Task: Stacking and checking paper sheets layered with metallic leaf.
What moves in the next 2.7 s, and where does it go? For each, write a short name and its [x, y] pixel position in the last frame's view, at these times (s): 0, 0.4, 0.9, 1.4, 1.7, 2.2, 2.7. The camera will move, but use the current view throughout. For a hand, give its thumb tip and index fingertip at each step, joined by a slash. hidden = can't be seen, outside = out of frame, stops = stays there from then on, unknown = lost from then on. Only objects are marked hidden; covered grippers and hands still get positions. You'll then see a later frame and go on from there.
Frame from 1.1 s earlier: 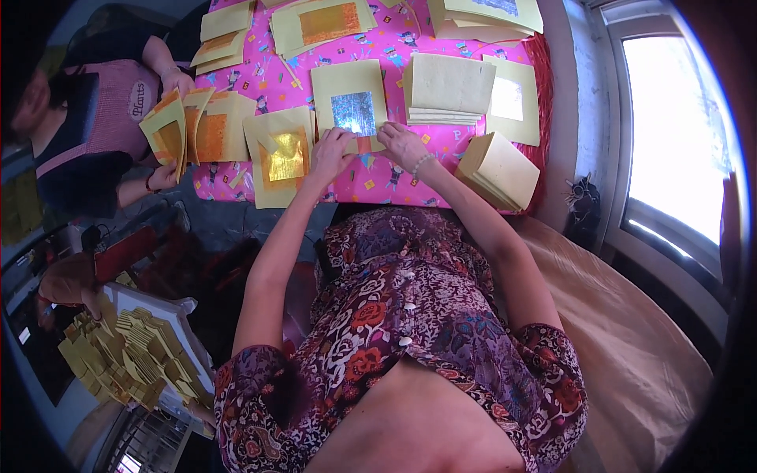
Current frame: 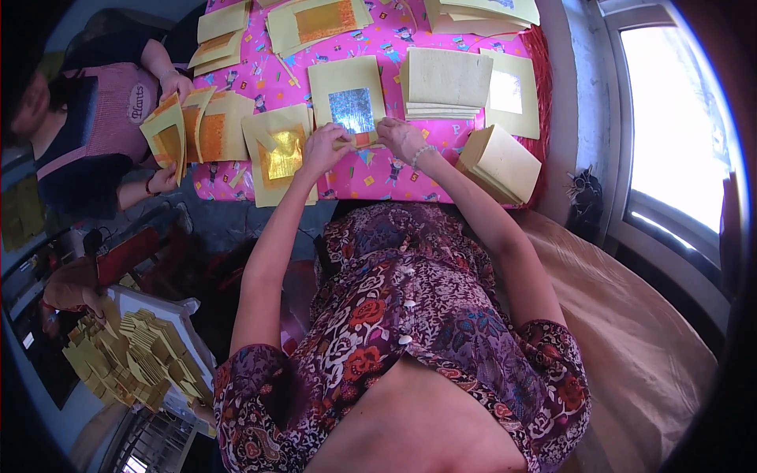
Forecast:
yellow paper sheets with silver leaf: [348, 102] [349, 97] [349, 96] [350, 90] [351, 86] [352, 92] [353, 93]
left hand: [351, 148]/[346, 139] [343, 140]/[345, 132] [338, 130]/[340, 124] [326, 112]/[326, 106] [326, 100]/[325, 98] stops
right hand: [378, 140]/[383, 135] [383, 130]/[387, 126] [385, 125]/[386, 115] [384, 96]/[389, 93] [376, 100]/[387, 98] [377, 100]/[391, 100] [379, 99]/[394, 101]

